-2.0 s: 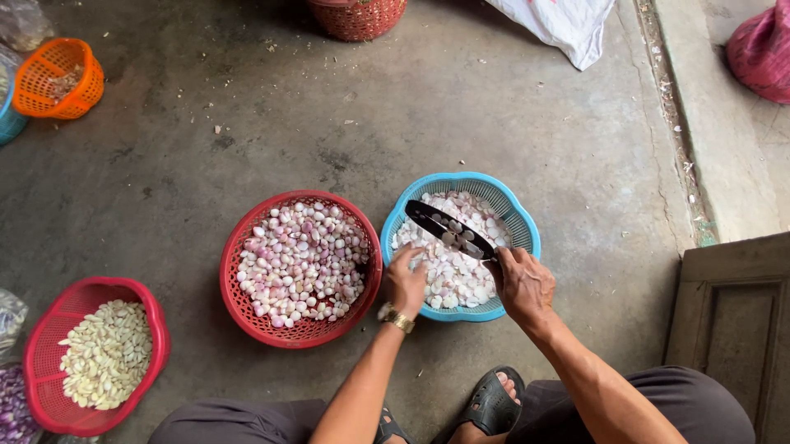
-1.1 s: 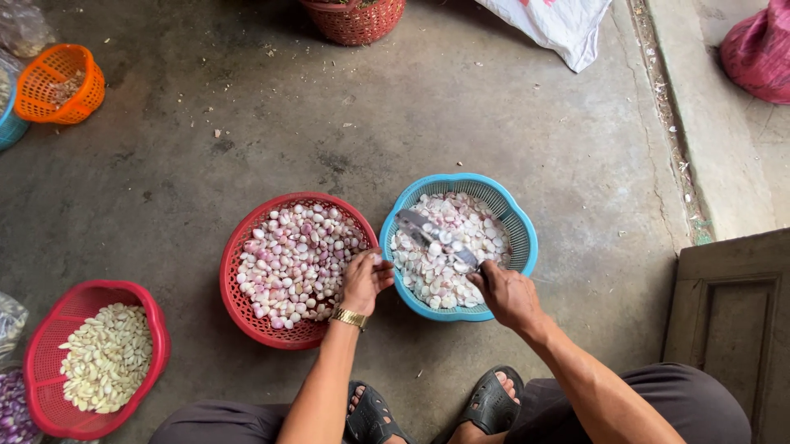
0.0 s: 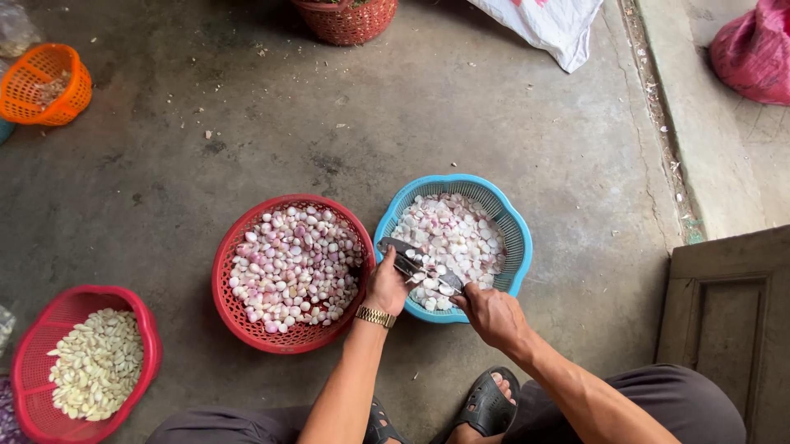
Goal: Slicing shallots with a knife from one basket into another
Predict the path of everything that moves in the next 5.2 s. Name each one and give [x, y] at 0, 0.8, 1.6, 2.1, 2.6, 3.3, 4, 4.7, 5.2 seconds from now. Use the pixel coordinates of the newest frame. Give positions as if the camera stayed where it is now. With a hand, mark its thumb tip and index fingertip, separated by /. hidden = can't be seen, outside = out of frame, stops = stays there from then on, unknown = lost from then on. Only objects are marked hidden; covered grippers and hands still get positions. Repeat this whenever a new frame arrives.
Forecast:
dark-bladed slicing knife: [426, 268] [437, 248] [448, 239] [440, 250] [434, 251] [445, 245] [430, 263] [433, 242] [458, 217]
left hand: [393, 247]/[411, 250] [411, 251]/[424, 256] [344, 285]/[341, 279] [325, 289]/[323, 296] [388, 260]/[384, 255] [409, 269]/[414, 268] [386, 242]/[407, 240] [411, 237]/[418, 243] [402, 250]/[401, 257]
right hand: [456, 294]/[473, 301] [463, 284]/[482, 291] [484, 271]/[491, 260] [474, 279]/[485, 274] [466, 283]/[478, 279] [468, 276]/[480, 280] [461, 290]/[475, 291] [464, 278]/[482, 282] [482, 255]/[495, 253]

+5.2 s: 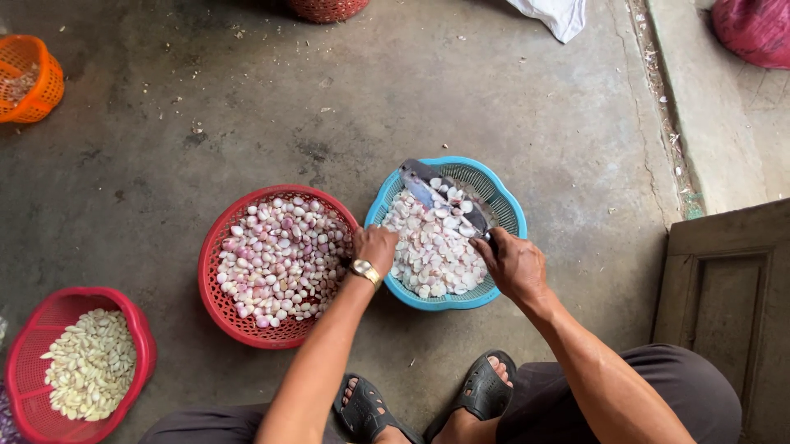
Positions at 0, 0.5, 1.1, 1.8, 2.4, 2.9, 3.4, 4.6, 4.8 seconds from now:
dark-bladed slicing knife: [449, 203] [441, 212] [429, 247] [426, 244] [432, 234] [443, 228] [436, 233] [427, 249] [437, 236]
left hand: [394, 239]/[394, 245] [405, 256]/[401, 257] [387, 234]/[410, 240] [405, 236]/[412, 240] [410, 233]/[416, 241] [332, 301]/[334, 300] [352, 246]/[360, 258] [399, 237]/[414, 240] [408, 242]/[419, 244]
right hand: [475, 242]/[489, 239] [471, 248]/[485, 247] [460, 279]/[478, 284] [456, 278]/[477, 285] [463, 271]/[482, 277] [475, 259]/[492, 261] [466, 267]/[481, 269] [458, 280]/[478, 289] [462, 271]/[483, 281]

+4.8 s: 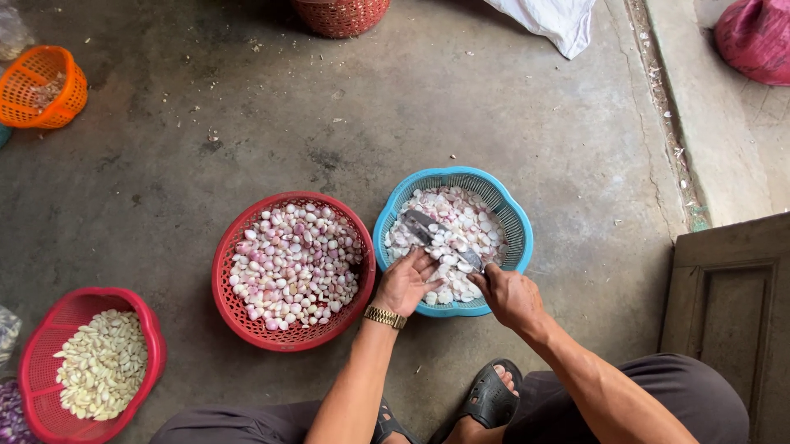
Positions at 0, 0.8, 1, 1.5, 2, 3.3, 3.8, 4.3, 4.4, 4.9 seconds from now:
dark-bladed slicing knife: [446, 242] [453, 234] [446, 237] [454, 228] [439, 255] [441, 253] [451, 238] [436, 247] [438, 248] [450, 231]
left hand: [416, 247]/[427, 249] [369, 275]/[363, 276] [341, 302]/[335, 303] [350, 271]/[355, 278] [403, 243]/[421, 245] [435, 254]/[431, 248] [397, 239]/[410, 244] [413, 247]/[421, 252] [415, 249]/[424, 255] [351, 270]/[352, 269]
right hand: [470, 276]/[489, 287] [484, 268]/[497, 266] [480, 269]/[491, 266] [489, 270]/[504, 273] [471, 290]/[488, 295] [472, 284]/[488, 283] [478, 275]/[497, 283] [469, 282]/[488, 286] [470, 282]/[487, 284] [489, 269]/[496, 256]

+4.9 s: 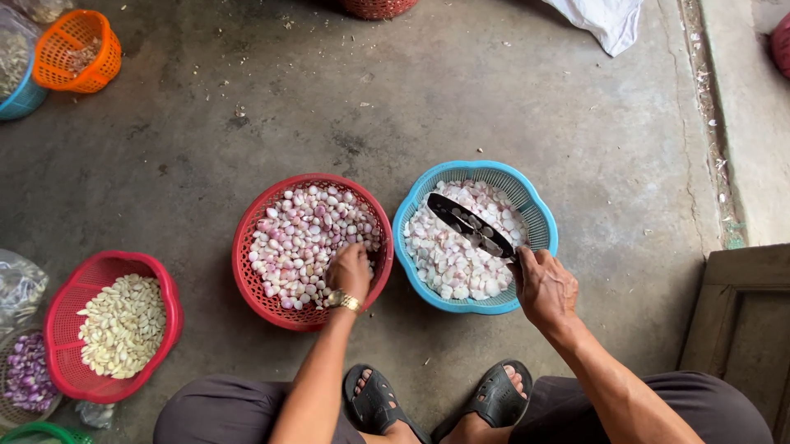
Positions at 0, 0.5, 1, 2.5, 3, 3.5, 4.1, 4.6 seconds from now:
dark-bladed slicing knife: [474, 227] [471, 234] [452, 256] [468, 242] [464, 245] [466, 241] [447, 253] [453, 253]
left hand: [369, 258]/[370, 256] [349, 276]/[348, 273] [416, 232]/[431, 231] [322, 280]/[323, 277] [331, 269]/[330, 271] [400, 248]/[401, 243] [408, 244]/[412, 237] [428, 250]/[431, 247]
right hand: [511, 269]/[519, 256] [504, 273]/[514, 266] [488, 289]/[503, 292] [498, 274]/[512, 275] [492, 276]/[513, 279] [495, 274]/[509, 277] [484, 285]/[499, 288] [485, 288]/[503, 295]

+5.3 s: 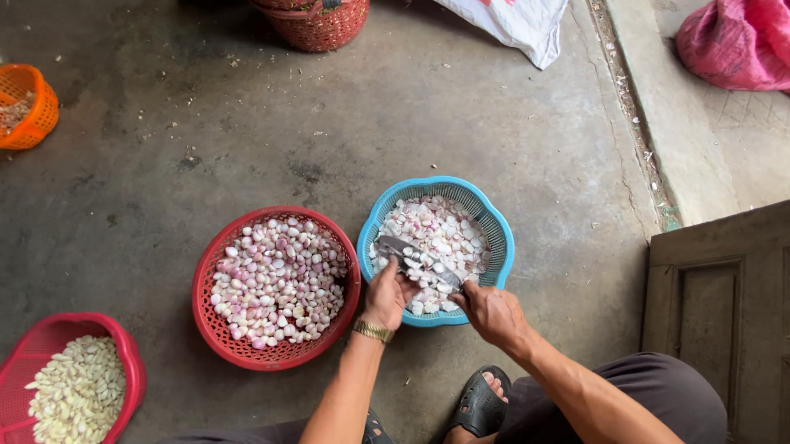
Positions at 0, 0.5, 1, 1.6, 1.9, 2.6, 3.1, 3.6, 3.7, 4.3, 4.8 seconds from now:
left hand: [393, 257]/[409, 262] [397, 259]/[409, 262] [406, 263]/[414, 267] [423, 293]/[425, 279] [331, 305]/[325, 303] [336, 268]/[343, 273] [383, 261]/[400, 269] [385, 263]/[396, 264] [389, 263]/[399, 265] [399, 270]/[407, 270] [395, 262]/[404, 268]
right hand: [454, 296]/[471, 302] [454, 296]/[473, 302] [454, 295]/[473, 301] [464, 286]/[481, 289] [464, 288]/[481, 292] [455, 291]/[472, 294] [452, 295]/[468, 298] [453, 298]/[471, 302] [452, 298]/[470, 302] [453, 294]/[472, 299] [452, 294]/[470, 295]

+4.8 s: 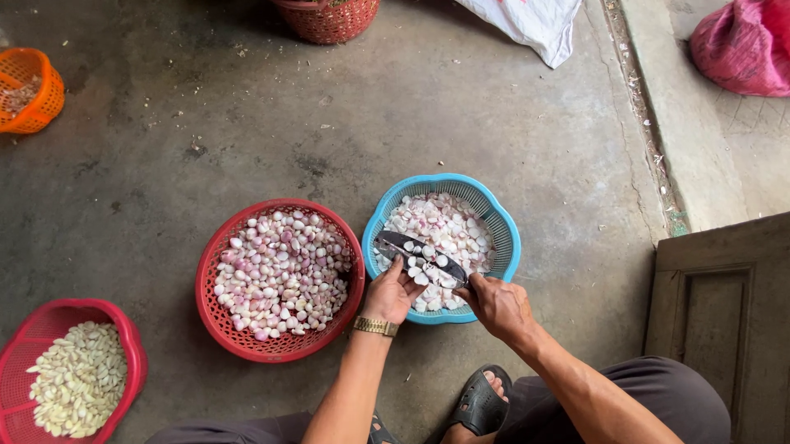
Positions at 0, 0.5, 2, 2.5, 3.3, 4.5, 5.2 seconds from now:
dark-bladed slicing knife: [425, 258] [436, 255] [432, 251] [443, 232] [434, 253] [425, 266] [424, 263]
left hand: [401, 256]/[410, 262] [328, 293]/[327, 291] [392, 255]/[405, 257] [381, 259]/[381, 263] [401, 257]/[405, 258] [395, 255]/[407, 254] [399, 260]/[409, 264]
right hand: [458, 290]/[476, 291] [472, 286]/[484, 285] [461, 288]/[476, 292] [469, 273]/[486, 291] [460, 281]/[480, 295] [458, 299]/[475, 302] [456, 296]/[473, 298]

